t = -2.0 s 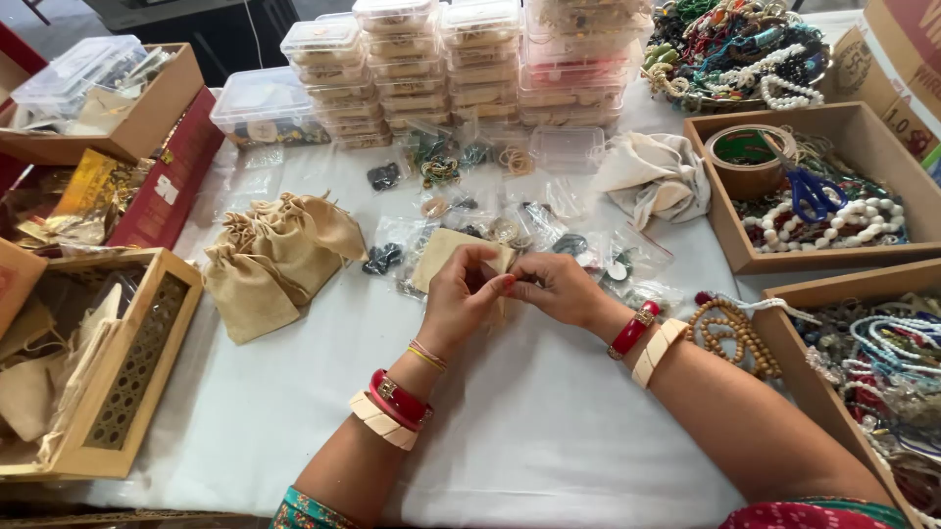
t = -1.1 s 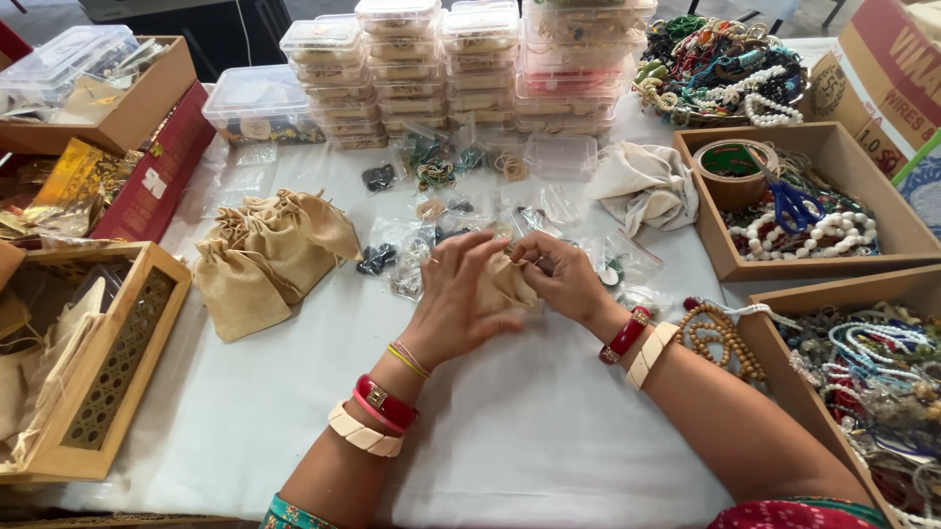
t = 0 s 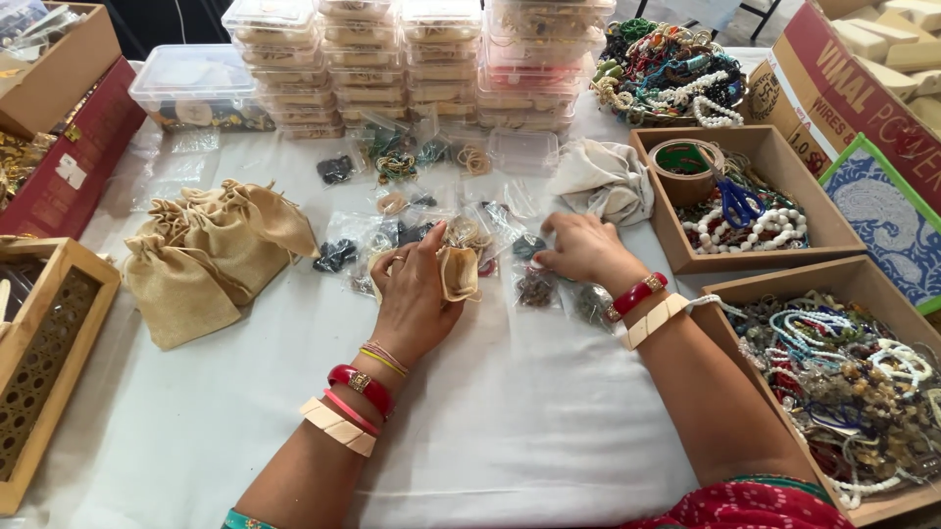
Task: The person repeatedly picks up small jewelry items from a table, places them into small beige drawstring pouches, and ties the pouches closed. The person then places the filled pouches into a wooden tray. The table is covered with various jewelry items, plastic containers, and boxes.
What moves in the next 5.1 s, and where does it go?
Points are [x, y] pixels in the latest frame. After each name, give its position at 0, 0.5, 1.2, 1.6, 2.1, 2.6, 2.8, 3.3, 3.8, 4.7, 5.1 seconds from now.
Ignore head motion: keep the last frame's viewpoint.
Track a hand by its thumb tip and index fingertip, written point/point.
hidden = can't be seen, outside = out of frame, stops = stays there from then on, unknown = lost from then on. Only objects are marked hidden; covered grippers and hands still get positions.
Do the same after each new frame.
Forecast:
beige drawstring pouch: [450, 275] [450, 273] [460, 286] [484, 308] [485, 325] [474, 303] [457, 286] [449, 263] [449, 261] [436, 256] [265, 260]
clear packet of dark green beads: [538, 254] [490, 246] [472, 286] hidden hidden hidden hidden hidden hidden hidden hidden
left hand: [463, 296]/[439, 223] [467, 294]/[441, 222] [480, 302]/[451, 222] [502, 308]/[461, 225] [490, 298]/[497, 286] [466, 274]/[476, 266] [441, 256]/[452, 246] [406, 234]/[419, 223] [364, 219]/[378, 228] [432, 263]/[422, 234] [253, 223]/[241, 214]
right hand: [539, 260]/[547, 235] [503, 253]/[508, 238] [473, 308]/[457, 235] [508, 259]/[492, 244] [478, 286]/[472, 272] [485, 278]/[477, 243] [489, 266]/[482, 228] [500, 248]/[505, 230] [525, 226]/[525, 218] [495, 275]/[479, 261] [487, 293]/[474, 270]

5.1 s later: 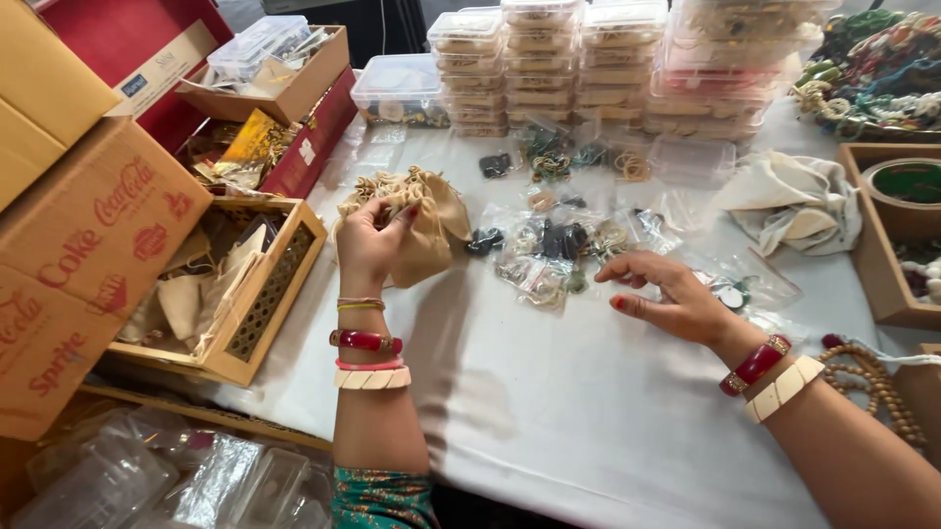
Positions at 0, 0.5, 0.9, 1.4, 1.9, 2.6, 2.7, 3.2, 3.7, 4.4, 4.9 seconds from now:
beige drawstring pouch: hidden hidden hidden [378, 159] [617, 253] [599, 258] [593, 265] [605, 261] [613, 275] [616, 259] [616, 265]
left hand: [415, 204]/[406, 196] [252, 216]/[233, 219] [271, 234]/[258, 240] [358, 135]/[345, 132] [602, 216]/[595, 199] [579, 234]/[578, 210] [559, 224]/[559, 193] [626, 250]/[607, 250] [617, 248]/[615, 253] [641, 291]/[613, 205] [617, 291]/[620, 221]
right hand: [615, 304]/[603, 279] [615, 310]/[604, 284] [613, 314]/[604, 292] [606, 312]/[601, 295] [634, 255]/[644, 245] [631, 261]/[644, 235] [630, 273]/[642, 247] [621, 274]/[624, 252] [627, 261]/[621, 245] [639, 251]/[626, 246] [672, 311]/[662, 287]

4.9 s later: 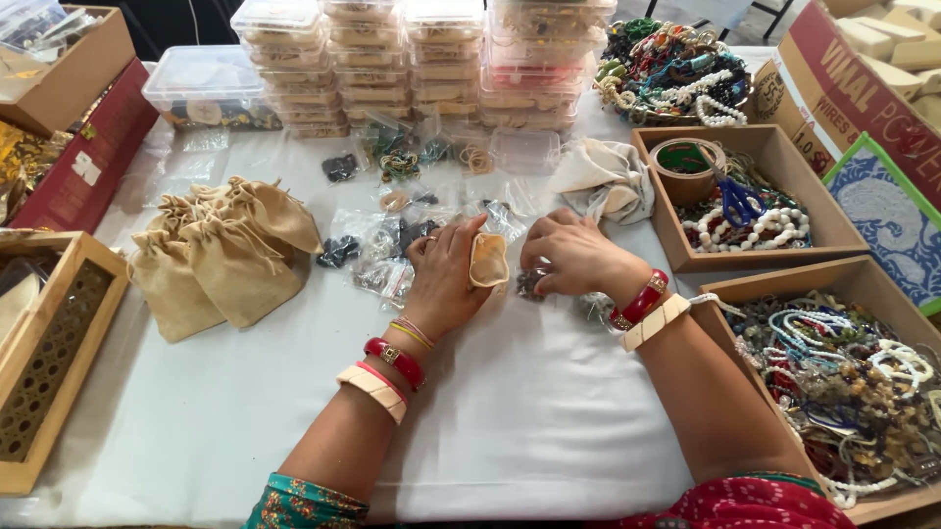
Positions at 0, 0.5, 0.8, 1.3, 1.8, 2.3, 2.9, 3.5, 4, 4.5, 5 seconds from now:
beige drawstring pouch: [487, 260] [488, 257] [482, 259] [481, 258] [472, 249] [483, 236] [483, 221] [226, 268] [182, 294] stops
clear packet of dark brown beads: [531, 282] [506, 223] [494, 263] hidden hidden hidden hidden hidden hidden hidden hidden
left hand: [492, 285]/[482, 216] [495, 282]/[475, 213] [496, 284]/[470, 210] [496, 254]/[480, 211] [443, 206]/[454, 208] [444, 227]/[438, 218] [486, 250]/[450, 187] [225, 241]/[224, 228] [93, 249]/[87, 247] [56, 280]/[31, 297] outside
right hand: [544, 294]/[532, 272] [508, 232]/[523, 200] [493, 272]/[500, 256] [496, 243]/[496, 229] [496, 242]/[502, 200] [532, 212]/[517, 184] [526, 222]/[517, 220] [508, 248]/[505, 233] [510, 251]/[505, 237] [496, 266]/[490, 250] [496, 268]/[490, 253]

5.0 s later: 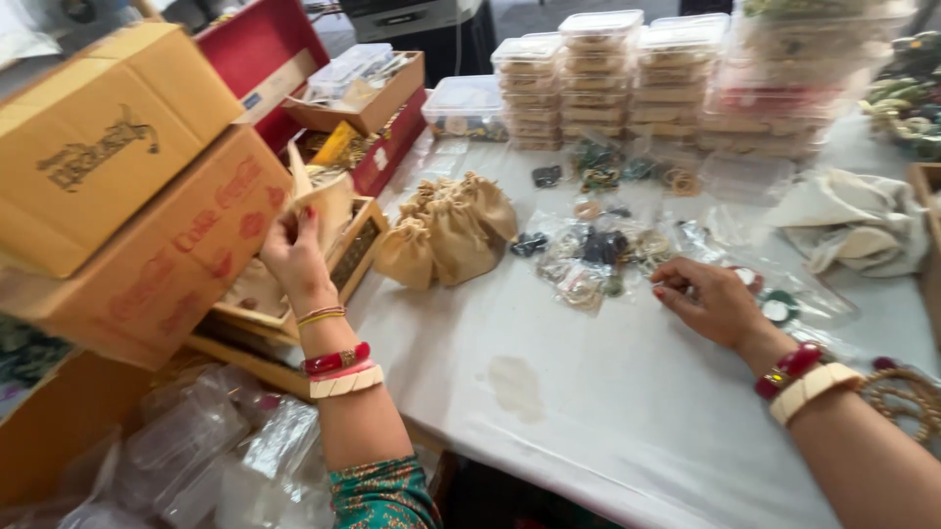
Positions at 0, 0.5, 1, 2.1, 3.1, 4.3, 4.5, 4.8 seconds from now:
beige drawstring pouch: [324, 206] [593, 313] [581, 320] [613, 321] [601, 306] [604, 251] [618, 262] [621, 266]
beige drawstring pouch: [324, 210] [515, 361] stops
beige drawstring pouch: [316, 198] [335, 260] stops
clear packet with red bead bracelet: [745, 278] [745, 278] [745, 278] [745, 278] [745, 278] [696, 249] [673, 234] [641, 251]
left hand: [310, 207]/[309, 210] [557, 321]/[554, 294] [574, 282]/[565, 271] [628, 264]/[626, 258] [635, 323]/[639, 244] [623, 261]/[595, 205] [636, 284]/[612, 215] [638, 288]/[616, 217]
right hand: [661, 294]/[658, 277] [661, 294]/[659, 280] [653, 295]/[652, 282] [669, 270]/[644, 257] [625, 319]/[621, 292] [701, 251]/[704, 245] [689, 233]/[688, 210] [657, 245]/[663, 230]

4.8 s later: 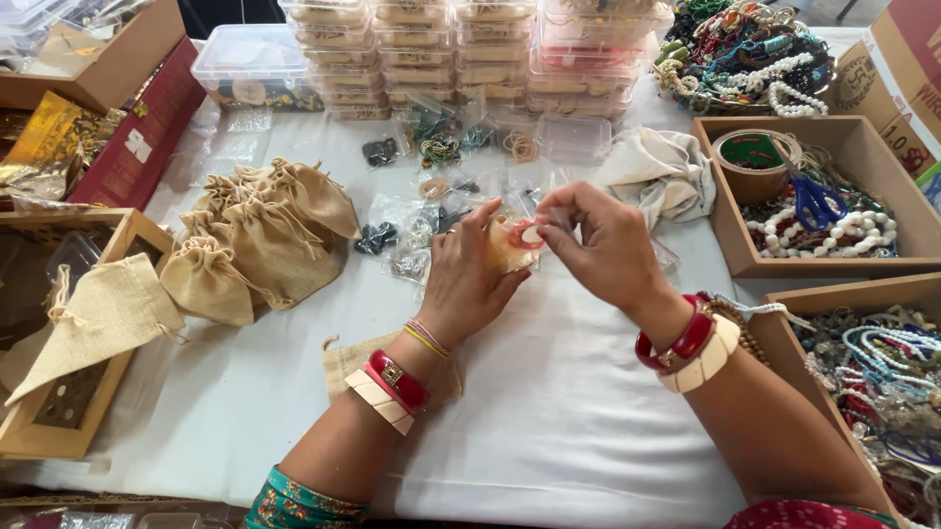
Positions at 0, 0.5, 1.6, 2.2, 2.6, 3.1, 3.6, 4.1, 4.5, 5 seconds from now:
beige drawstring pouch: [507, 253] [508, 253] [502, 282] [502, 281] [509, 243] [509, 256] [492, 251] [444, 263] [494, 237] [506, 254]
left hand: [527, 272]/[493, 199] [526, 275]/[497, 199] [504, 230]/[503, 234] [495, 225]/[505, 224] [469, 210]/[478, 201] [463, 206]/[474, 209] [434, 191]/[460, 211] [337, 169]/[382, 203] [410, 182]/[416, 187] [498, 252]/[500, 227]
right hand: [542, 226]/[546, 209] [540, 237]/[544, 225] [522, 246]/[530, 216] [526, 263]/[529, 199] [536, 232]/[537, 221] [560, 216]/[554, 213] [521, 255]/[537, 254] [548, 270]/[542, 281] [613, 209]/[584, 228] [591, 217]/[554, 224]

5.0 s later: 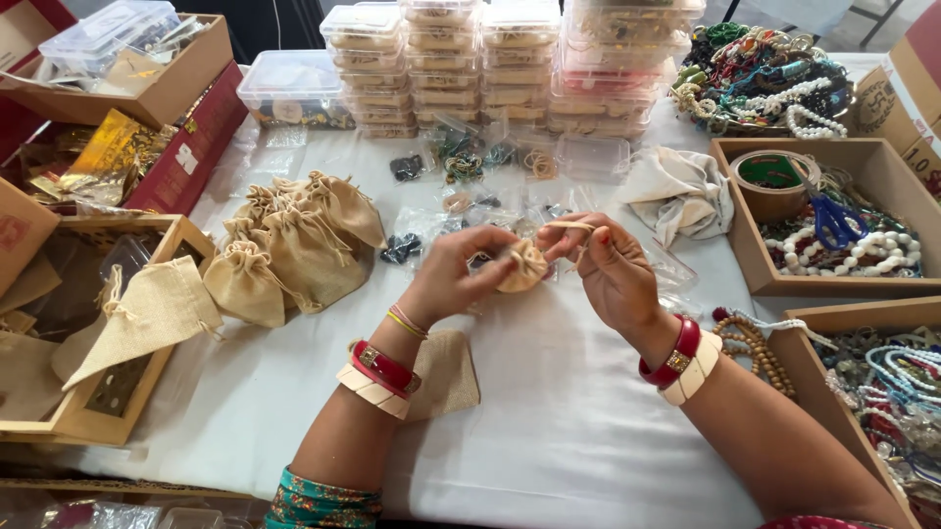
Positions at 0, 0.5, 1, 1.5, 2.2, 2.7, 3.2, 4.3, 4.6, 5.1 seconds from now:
beige drawstring pouch: [520, 266] [369, 197] [402, 180] [433, 186] [406, 255] [446, 255] [342, 261] stops
beige drawstring pouch: [426, 376] [426, 376] [426, 376] [426, 376] [426, 376] [426, 376] [426, 376] [466, 350] [476, 265] [455, 257]
left hand: [513, 264]/[515, 240] [348, 178]/[341, 180] [389, 203]/[400, 183] [442, 231]/[446, 210] [334, 218]/[332, 206] [456, 266]/[433, 234] [306, 244]/[292, 217] [471, 326]/[460, 313] [449, 225]/[422, 220] [484, 300]/[469, 293]
right hand: [603, 232]/[568, 238] [566, 253]/[539, 246] [541, 278]/[523, 262] [534, 285]/[517, 272] [526, 296]/[517, 279] [528, 298]/[515, 282] [525, 302]/[513, 284] [518, 300]/[513, 286] [549, 251]/[555, 225] [610, 250]/[618, 244]

